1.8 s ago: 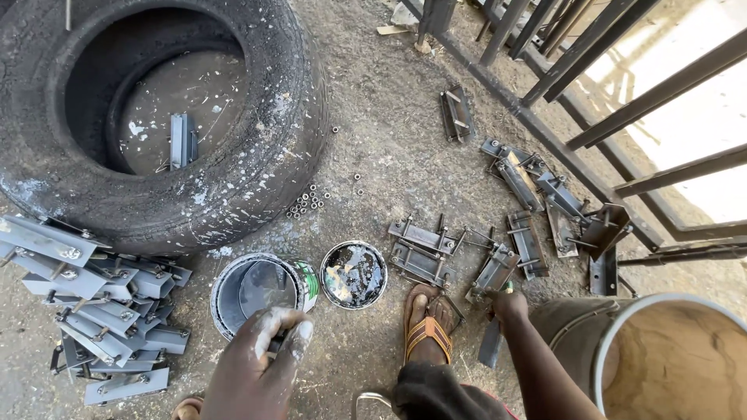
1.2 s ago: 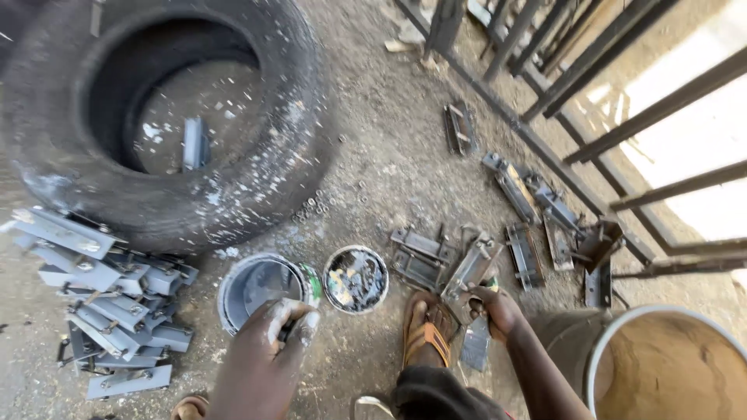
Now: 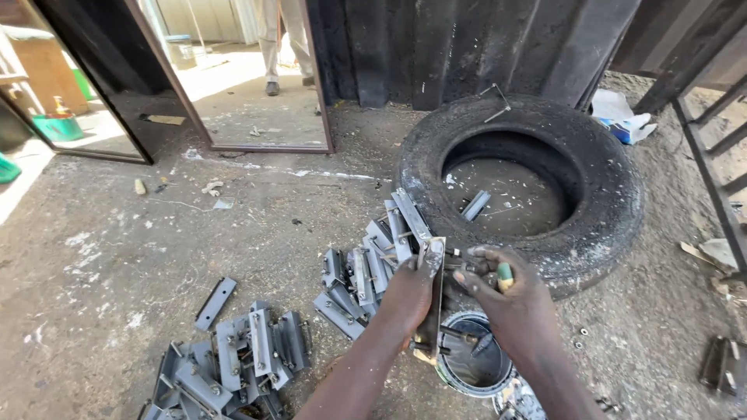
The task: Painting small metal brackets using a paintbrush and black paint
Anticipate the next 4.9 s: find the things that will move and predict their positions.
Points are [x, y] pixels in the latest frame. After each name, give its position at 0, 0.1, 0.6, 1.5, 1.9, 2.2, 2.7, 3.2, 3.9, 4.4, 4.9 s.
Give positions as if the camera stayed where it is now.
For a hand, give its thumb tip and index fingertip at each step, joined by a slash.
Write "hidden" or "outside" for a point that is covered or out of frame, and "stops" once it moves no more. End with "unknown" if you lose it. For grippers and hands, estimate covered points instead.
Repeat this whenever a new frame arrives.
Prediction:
metal bracket with protruding bolts: [431, 299] [439, 298] [434, 242] [451, 246] [445, 243] [440, 240] [442, 239] [439, 241] [447, 288] [446, 289] [434, 284]
green-handled putty knife: [504, 280] [506, 277] [514, 295] [514, 326] [510, 327] [510, 322] [512, 319] [503, 268] [502, 269] [506, 268] [523, 316]
left hand: [436, 250]/[448, 277] [447, 247]/[443, 262] [439, 261]/[422, 252] [451, 260]/[426, 241] [453, 249]/[431, 246] [451, 244]/[433, 245] [449, 249]/[434, 249] [447, 248]/[437, 246] [459, 250]/[440, 263] [451, 249]/[436, 259] [424, 243]/[423, 259]
right hand: [461, 274]/[468, 263] [465, 267]/[475, 272] [498, 292]/[476, 257] [481, 255]/[481, 277] [474, 250]/[472, 263] [479, 252]/[482, 249] [479, 254]/[480, 259] [468, 255]/[475, 246] [475, 269]/[471, 263] [478, 262]/[471, 251] [509, 259]/[498, 253]

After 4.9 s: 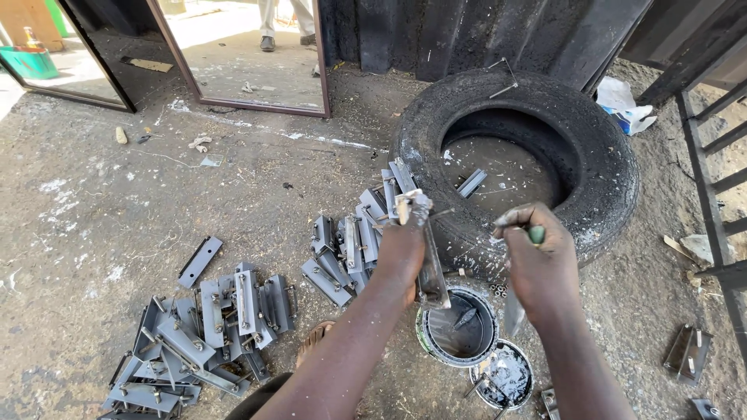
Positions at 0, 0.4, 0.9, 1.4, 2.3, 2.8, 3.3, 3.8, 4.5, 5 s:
metal bracket with protruding bolts: [427, 257] [413, 243] [414, 246] [414, 246] [417, 249] [416, 249] [414, 245] [458, 254] [472, 266] [469, 267]
green-handled putty knife: [517, 292] [481, 260] [496, 254] [484, 254] [497, 304] [479, 312] [530, 307] [602, 331] [544, 349] [533, 340]
left hand: [422, 214]/[418, 231] [391, 207]/[388, 221] [386, 208]/[381, 220] [389, 210]/[376, 227] [394, 212]/[413, 222] [395, 214]/[407, 224] [393, 196]/[404, 216] [442, 208]/[459, 213] [450, 225]/[463, 239] [444, 223]/[459, 239]
right hand: [509, 234]/[499, 228] [448, 261]/[460, 247] [453, 249]/[462, 235] [441, 256]/[450, 239] [449, 249]/[451, 234] [452, 238]/[445, 251] [576, 236]/[556, 220] [645, 260]/[626, 256] [516, 263]/[505, 273] [507, 270]/[491, 262]

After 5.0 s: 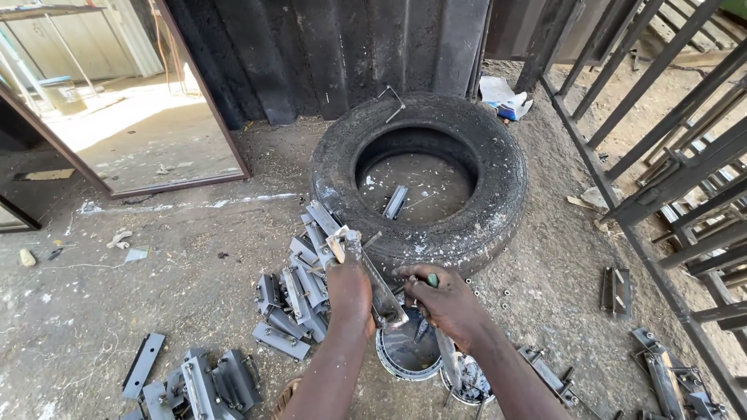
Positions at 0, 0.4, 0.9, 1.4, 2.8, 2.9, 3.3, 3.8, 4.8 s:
metal bracket with protruding bolts: [377, 287] [381, 288] [379, 289] [379, 285] [370, 276] [369, 277] [362, 276] [353, 272] [360, 263]
green-handled putty knife: [444, 336] [447, 335] [452, 338] [463, 337] [453, 343] [441, 349] [437, 353] [430, 364] [424, 301]
left hand: [347, 254]/[365, 263] [356, 248]/[363, 256] [352, 243]/[368, 253] [348, 250]/[366, 259] [333, 247]/[362, 254] [334, 244]/[361, 252] [322, 243]/[356, 245] [307, 247]/[355, 240] [345, 232]/[352, 249]
right hand: [403, 280]/[395, 276] [417, 275]/[405, 270] [415, 275]/[407, 280] [423, 282]/[424, 277] [415, 275]/[414, 286] [399, 277]/[405, 296] [403, 270]/[406, 292] [393, 287]/[397, 300] [402, 302]/[398, 272]

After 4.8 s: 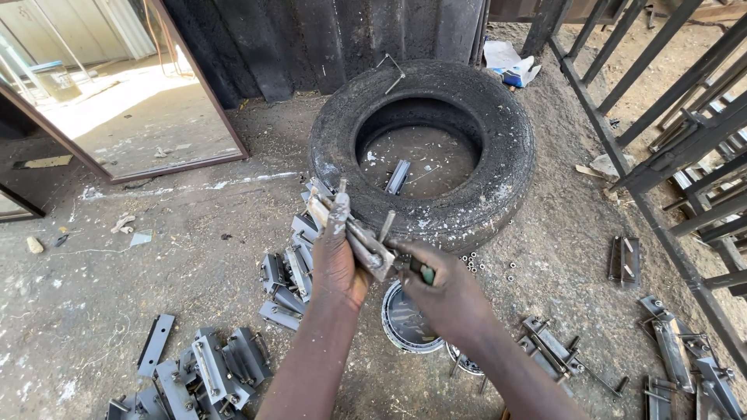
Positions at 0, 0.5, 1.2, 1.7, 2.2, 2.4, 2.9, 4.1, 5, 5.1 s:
green-handled putty knife: [427, 275] [433, 276] [436, 270] [427, 277] [430, 276] [433, 269] [432, 269] [430, 286] [419, 328] [422, 328]
left hand: [344, 208]/[351, 225] [349, 210]/[358, 225] [336, 211]/[347, 223] [345, 217]/[352, 230] [345, 215]/[352, 231] [343, 216]/[353, 229] [342, 212]/[354, 223] [350, 221]/[360, 229] [359, 210]/[359, 233] [359, 210]/[359, 233]
right hand: [404, 277]/[400, 247] [419, 276]/[400, 252] [419, 276]/[406, 274] [417, 278]/[399, 268] [415, 278]/[402, 258] [418, 268]/[397, 258] [411, 266]/[394, 249] [412, 260]/[393, 242] [404, 243]/[407, 258] [404, 241]/[407, 256]

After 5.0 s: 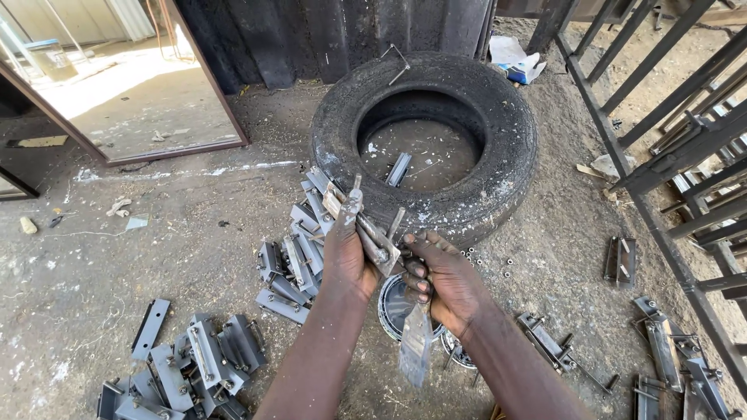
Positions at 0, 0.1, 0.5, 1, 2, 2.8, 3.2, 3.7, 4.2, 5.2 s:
metal bracket with protruding bolts: [369, 236] [369, 236] [363, 231] [367, 234] [365, 234] [372, 239] [375, 238] [382, 243] [401, 252] [414, 256]
green-handled putty knife: [419, 318] [422, 318] [427, 310] [427, 309] [428, 306] [421, 323] [428, 327] [464, 290] [464, 241] [473, 236]
left hand: [363, 198]/[362, 221] [363, 198]/[362, 222] [350, 198]/[362, 212] [356, 198]/[367, 212] [353, 198]/[367, 208] [366, 204]/[375, 216] [364, 200]/[376, 209] [371, 200]/[402, 211] [420, 213]/[417, 224] [424, 213]/[419, 222]
right hand: [407, 234]/[409, 249] [407, 232]/[409, 247] [408, 235]/[404, 240] [406, 235]/[409, 241] [415, 248]/[407, 231] [415, 239]/[400, 246] [417, 245]/[406, 256] [453, 228]/[435, 215] [455, 235]/[440, 229] [459, 232]/[442, 204]

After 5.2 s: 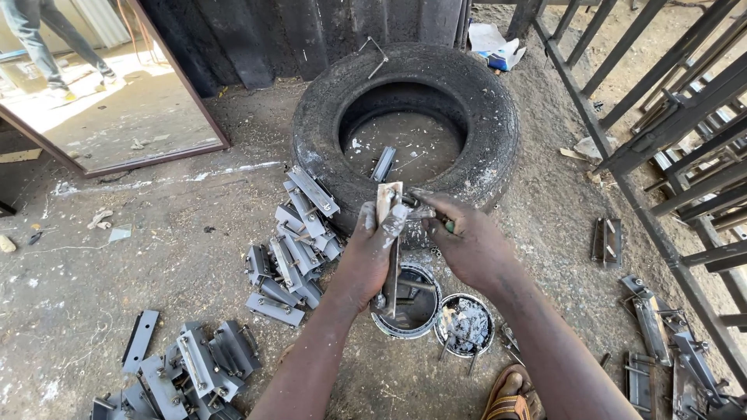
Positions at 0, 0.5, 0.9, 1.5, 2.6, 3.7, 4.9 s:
metal bracket with protruding bolts: [392, 250] [396, 249] [393, 249] [400, 250] [415, 257] [406, 251] [401, 251]
green-handled putty knife: [449, 226] [454, 224] [471, 220] [436, 289] [441, 267] [432, 298] [439, 278]
left hand: [399, 206]/[397, 215] [397, 208]/[392, 216] [401, 208]/[396, 214] [424, 206]/[416, 205] [436, 215]/[427, 220] [427, 208]/[422, 214] [426, 208]/[422, 207]
right hand: [434, 223]/[416, 196] [439, 216]/[420, 191] [444, 210]/[425, 197] [434, 191]/[431, 221] [441, 200]/[431, 202] [436, 198]/[426, 216] [437, 198]/[431, 201]

